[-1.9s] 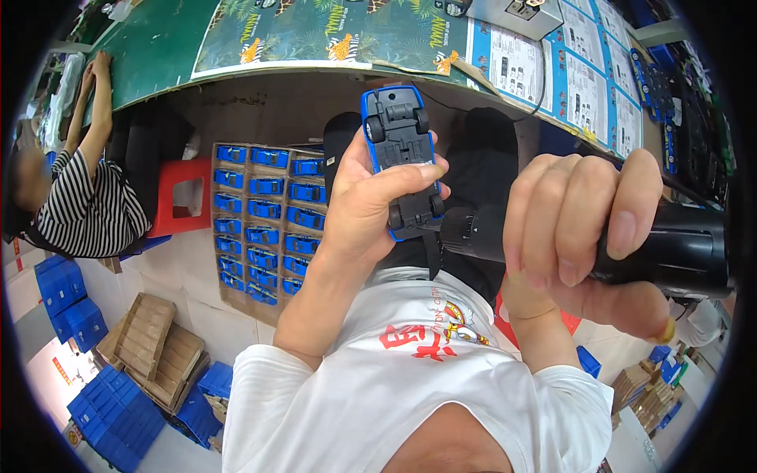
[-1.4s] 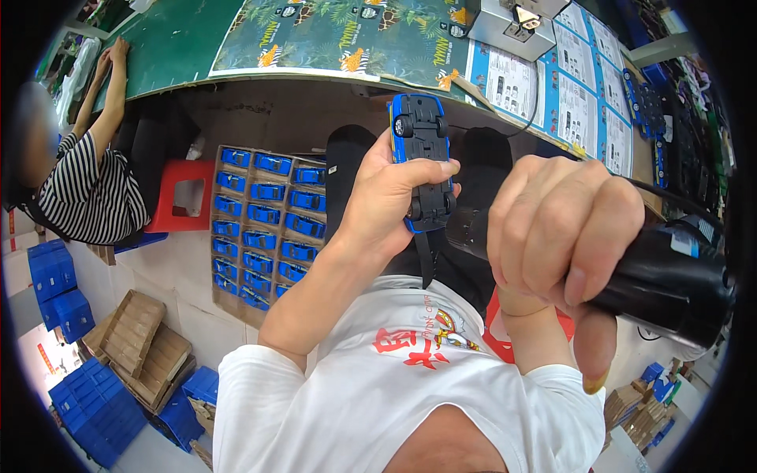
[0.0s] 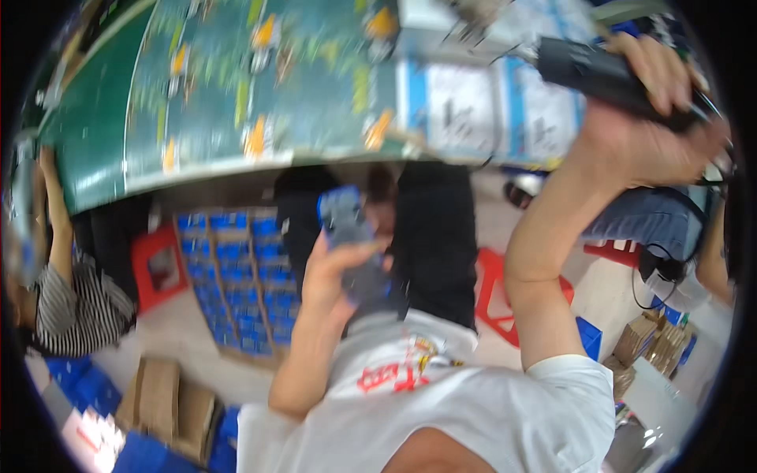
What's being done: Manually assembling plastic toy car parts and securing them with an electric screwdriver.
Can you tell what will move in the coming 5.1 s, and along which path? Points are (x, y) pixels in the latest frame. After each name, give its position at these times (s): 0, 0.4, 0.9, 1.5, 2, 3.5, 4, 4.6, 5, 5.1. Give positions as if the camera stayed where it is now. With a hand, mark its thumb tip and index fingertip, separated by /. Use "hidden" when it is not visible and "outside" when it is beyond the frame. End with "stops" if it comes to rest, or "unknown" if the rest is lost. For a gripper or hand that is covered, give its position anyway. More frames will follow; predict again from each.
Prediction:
black electric screwdriver: (609, 78) outside (670, 108) (555, 426) (557, 407) (622, 418) (625, 394) (659, 326) (620, 125) (615, 119)
blue toy car: (354, 246) (385, 295) (383, 347) (359, 406) (367, 358) (421, 395) (442, 386) (413, 392) (230, 127) (144, 128)
left hand: (373, 254)/(365, 207) (387, 273)/(381, 223) (388, 265)/(377, 210) (391, 244)/(371, 196) (429, 241)/(413, 202) (446, 291)/(436, 249) (456, 306)/(452, 261) (435, 208)/(407, 162) (306, 124)/(300, 47) (234, 119)/(204, 48)

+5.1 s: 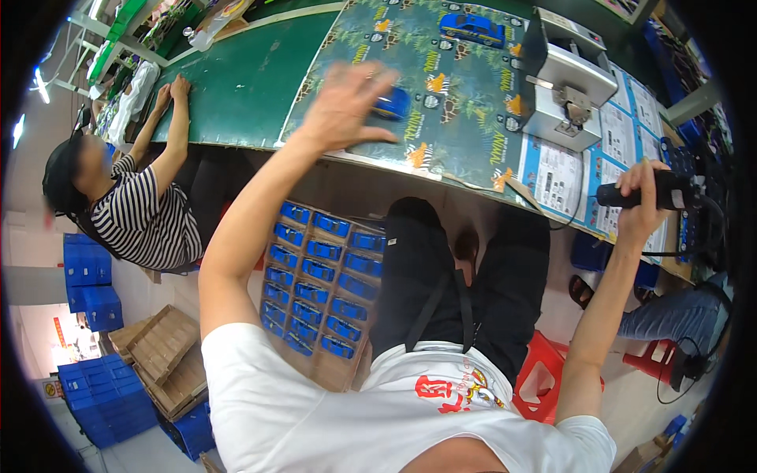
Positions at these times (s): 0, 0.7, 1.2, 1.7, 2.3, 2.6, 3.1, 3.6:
black electric screwdriver: (653, 192) (652, 201) (656, 230) (673, 265) (693, 298) (688, 203) (648, 99) (649, 128)
blue toy car: (386, 103) (219, 66) stops
blue toy car: hidden hidden (714, 220) (679, 181) (698, 238) (602, 216) (526, 141) (524, 157)
left hand: (389, 137)/(387, 75) (271, 107)/(243, 102) (604, 170)/(610, 159) (658, 151)/(642, 141) (642, 110)/(649, 128) (506, 138)/(526, 146) (515, 142)/(520, 142) (525, 159)/(525, 151)
right hand: (643, 167)/(645, 164) (639, 174)/(646, 170) (635, 247)/(639, 233) (670, 301)/(666, 266) (716, 276)/(712, 259) (713, 167)/(706, 159) (627, 49)/(629, 62) (636, 85)/(630, 94)

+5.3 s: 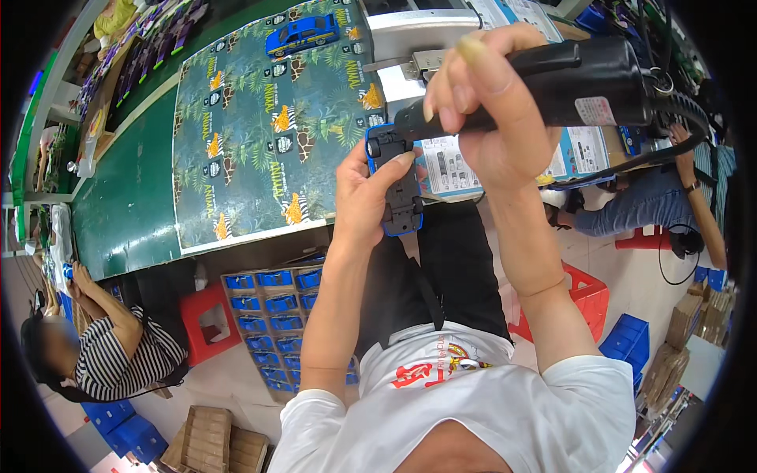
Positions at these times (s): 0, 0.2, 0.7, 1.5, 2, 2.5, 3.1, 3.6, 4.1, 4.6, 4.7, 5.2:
black electric screwdriver: (538, 90) (520, 101) (527, 116) (508, 38) (548, 140) (502, 156) (499, 166) (581, 182) (579, 117) (600, 138) (606, 144) (636, 175)
blue toy car: (395, 180) (396, 180) (397, 185) (366, 170) (360, 178) (357, 179) (357, 180) (320, 166) (185, 178) (103, 220) stops
left hand: (411, 156)/(406, 140) (412, 165)/(407, 144) (413, 164)/(409, 145) (370, 163)/(355, 127) (377, 160)/(354, 122) (375, 160)/(362, 125) (374, 155)/(363, 126) (329, 120)/(326, 103) (221, 206)/(183, 157) (515, 122)/(530, 106) (563, 93)/(567, 76) (574, 50)/(556, 43)
right hand: (487, 61)/(486, 72) (418, 96)/(446, 90) (424, 121)/(426, 109) outside/(451, 19) (498, 121)/(487, 137) (395, 193)/(427, 172) (388, 210)/(424, 184) (542, 176)/(540, 152) (558, 89)/(557, 87) (560, 121)/(570, 116) (568, 145)/(576, 137) (605, 183)/(609, 158)

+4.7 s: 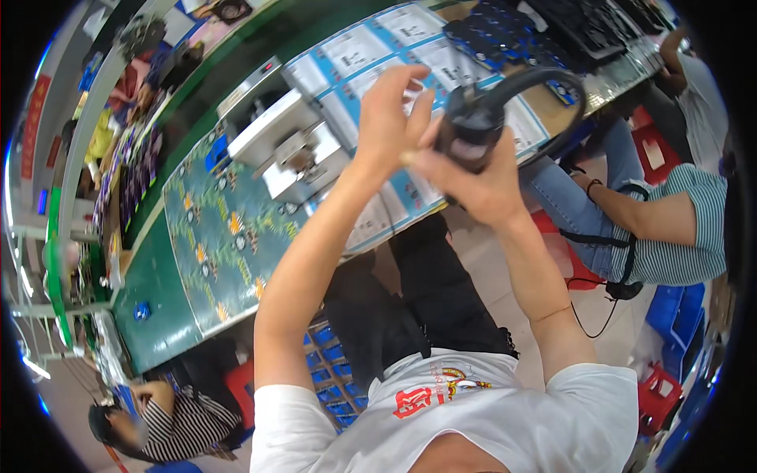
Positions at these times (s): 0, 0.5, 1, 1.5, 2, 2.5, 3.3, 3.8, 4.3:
black electric screwdriver: (470, 132) (524, 145) (510, 158) (251, 133) (252, 178) (251, 231) (272, 244) (266, 136) (246, 159)
blue toy car: hidden (462, 41) (277, 253) (266, 281) (273, 282) (273, 285) (274, 286) (261, 277) (258, 279)
left hand: (430, 97)/(425, 76) (463, 29)/(444, 33) (261, 217)/(287, 198) (297, 229)/(308, 221) (310, 225)/(318, 217) (317, 231)/(319, 218) (322, 231)/(322, 218) (298, 243)/(288, 218) (297, 241)/(285, 221)
right hand: (416, 165)/(425, 150) (467, 185)/(474, 149) (507, 140)/(481, 121) (206, 150)/(223, 151) (218, 143)/(217, 152) (221, 244)/(237, 234) (242, 260)/(245, 250) (214, 143)/(235, 134) (200, 154)/(221, 157)

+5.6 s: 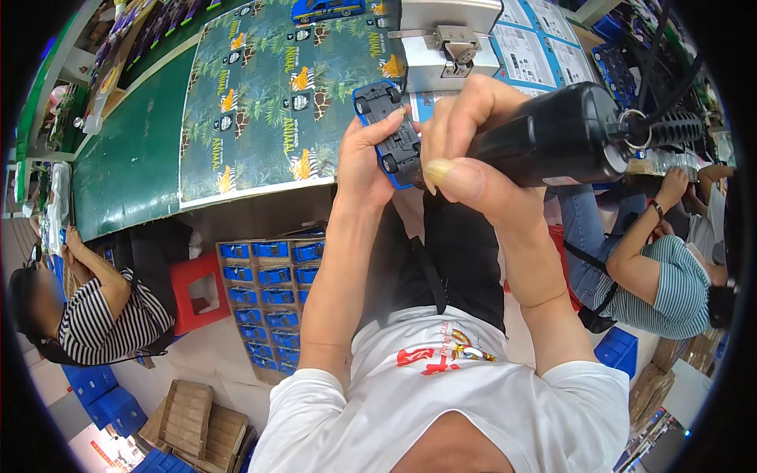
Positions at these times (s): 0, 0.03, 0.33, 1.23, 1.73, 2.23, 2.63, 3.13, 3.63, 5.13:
black electric screwdriver: (520, 142) (520, 141) (577, 193) (582, 103) (617, 135) (641, 189) (651, 192) (625, 117) outside (557, 50)
blue toy car: (390, 134) (389, 133) (389, 139) (185, 127) (116, 141) stops
blue toy car: hidden hidden hidden hidden hidden (596, 64) (606, 61) (396, 139) (406, 145) (415, 143)
left hand: (396, 113)/(394, 99) (397, 114)/(396, 101) (353, 100)/(392, 95) (220, 160)/(177, 115) (496, 121)/(511, 110) (607, 70)/(576, 53) (611, 61)/(591, 34) (388, 105)/(405, 101) (408, 117)/(411, 110) (421, 114)/(424, 105)
right hand: (429, 167)/(462, 146) (427, 170)/(459, 148) (531, 222)/(528, 166) (553, 76)/(557, 75) (572, 129)/(580, 124) (611, 199)/(621, 180) (645, 194)/(635, 174) (653, 104)/(635, 80) outside (515, 7)/(508, 22)

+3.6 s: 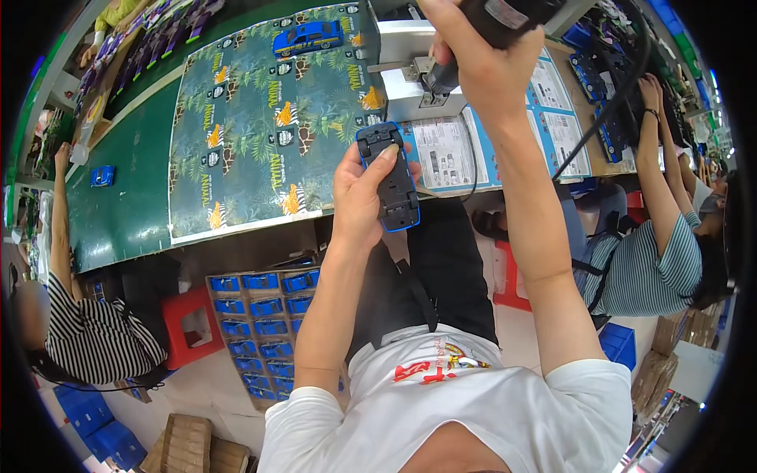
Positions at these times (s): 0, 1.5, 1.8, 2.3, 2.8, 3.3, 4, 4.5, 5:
black electric screwdriver: (487, 26) (527, 82) (508, 93) (515, 107) (549, 62) (473, 50) (486, 116) (545, 72) (463, 57)
blue toy car: (389, 176) (397, 173) (398, 178) (398, 178) (359, 154) stops
left hand: (390, 150)/(392, 142) (402, 146)/(403, 136) (408, 150)/(406, 138) (408, 151)/(406, 139) (347, 134)/(351, 120) (367, 146)/(347, 118) (369, 144)/(354, 117) stops
right hand: (428, 1)/(444, 19) (488, 45)/(482, 60) (423, 81)/(434, 82) (456, 89)/(461, 91) (518, 13)/(518, 25) outside/(449, 26) (415, 128)/(430, 126) (554, 23)/(535, 27) outside/(444, 18)

